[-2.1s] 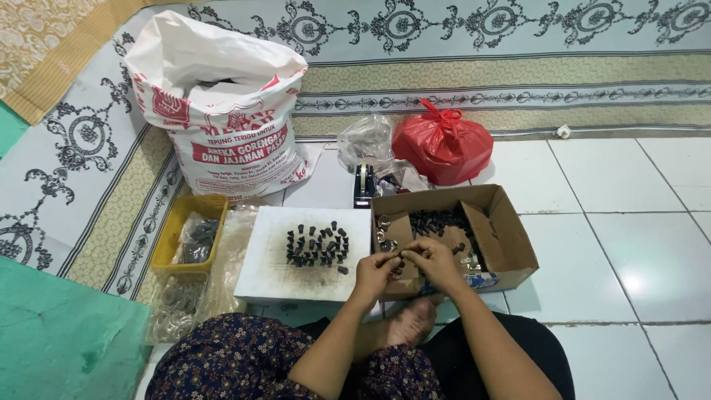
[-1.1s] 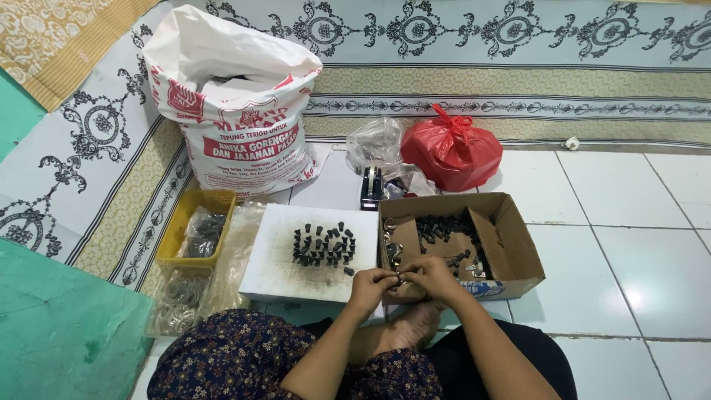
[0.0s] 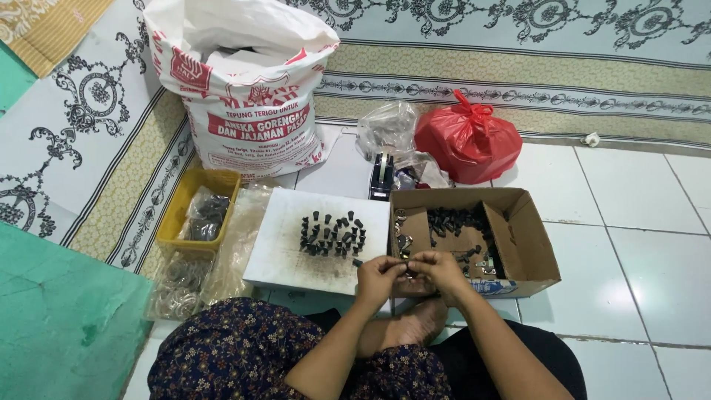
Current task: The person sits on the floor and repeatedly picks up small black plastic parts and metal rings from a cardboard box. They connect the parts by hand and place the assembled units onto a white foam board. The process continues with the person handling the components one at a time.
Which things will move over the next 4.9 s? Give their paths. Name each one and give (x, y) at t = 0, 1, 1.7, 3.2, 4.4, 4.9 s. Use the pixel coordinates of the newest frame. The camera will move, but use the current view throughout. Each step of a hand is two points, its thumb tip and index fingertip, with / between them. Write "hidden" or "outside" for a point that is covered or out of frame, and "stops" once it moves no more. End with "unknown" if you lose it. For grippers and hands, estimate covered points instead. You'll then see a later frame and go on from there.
small black plastic part: (407, 264) (388, 222) hidden hidden hidden hidden
left hand: (405, 269)/(405, 263) (384, 231)/(387, 223) (446, 271)/(441, 256) (441, 263)/(431, 246) (430, 263)/(428, 252) (434, 272)/(429, 268)
right hand: (407, 266)/(407, 262) (397, 223)/(393, 211) (446, 258)/(443, 258) (440, 254)/(444, 246) (457, 258)/(460, 251) (457, 258)/(455, 263)

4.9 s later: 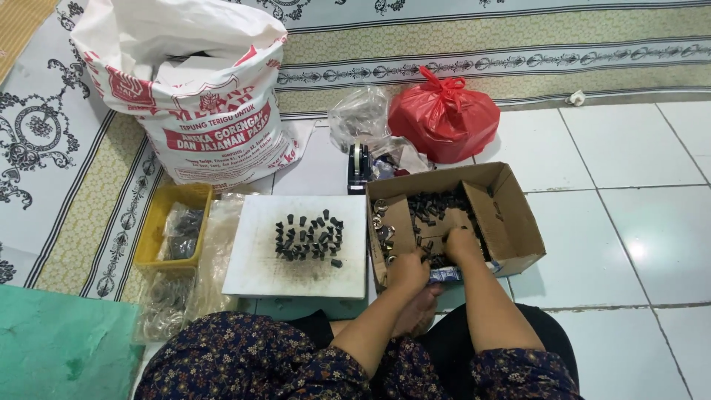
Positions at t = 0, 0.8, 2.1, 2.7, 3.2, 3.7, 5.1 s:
small black plastic part: hidden hidden hidden (415, 266) (377, 281) (367, 293) (373, 291)
left hand: (427, 262)/(422, 259) (426, 262)/(425, 257) (435, 246)/(432, 230) (409, 267)/(410, 263) (375, 287)/(376, 278) (365, 296)/(368, 287) (366, 294)/(366, 288)
right hand: (451, 244)/(451, 248) (443, 242)/(441, 231) (441, 235)/(444, 234) (419, 261)/(420, 258) (389, 271)/(389, 265) (374, 286)/(370, 285) (373, 290)/(374, 287)

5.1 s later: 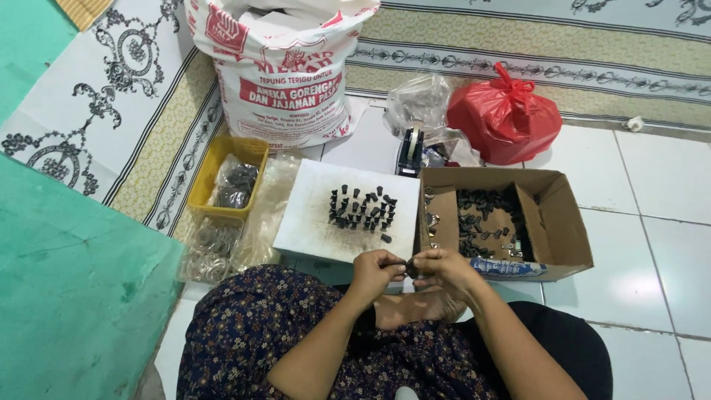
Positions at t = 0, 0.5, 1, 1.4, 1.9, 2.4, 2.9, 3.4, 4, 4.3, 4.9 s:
small black plastic part: (410, 267) (405, 267) (392, 232) hidden hidden hidden hidden hidden hidden hidden hidden
small black plastic part: hidden hidden hidden hidden hidden hidden hidden hidden (421, 264) (402, 272) (406, 268)
left hand: (403, 268)/(403, 263) (399, 264)/(398, 259) (384, 243)/(383, 234) (403, 242)/(409, 232) (466, 229)/(465, 233) (464, 239)/(467, 226) (467, 234)/(466, 237) (457, 242)/(455, 230) (420, 268)/(421, 265) (407, 275)/(403, 271) (405, 274)/(404, 267)
right hand: (412, 266)/(411, 263) (402, 263)/(401, 263) (396, 231)/(399, 224) (420, 230)/(424, 220) (482, 224)/(484, 219) (479, 219)/(475, 209) (477, 223)/(479, 219) (464, 237)/(462, 231) (427, 262)/(425, 267) (430, 251)/(425, 252) (411, 265)/(410, 261)

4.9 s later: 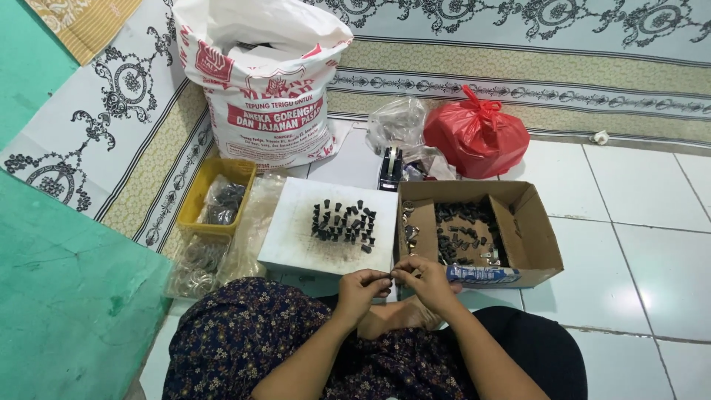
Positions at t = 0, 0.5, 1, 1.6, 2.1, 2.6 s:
small black plastic part: (390, 276) (392, 274) (392, 278) (400, 285) (380, 238) (378, 233)
left hand: (389, 282)/(388, 275) (389, 280)/(389, 273) (388, 281)/(388, 276) (395, 288)/(393, 282) (375, 239)/(377, 236) (375, 247)/(378, 238)
right hand: (394, 272)/(393, 269) (393, 269)/(394, 267) (393, 282)/(394, 276) (399, 287)/(401, 281) (382, 243)/(386, 235) (385, 239)/(382, 232)

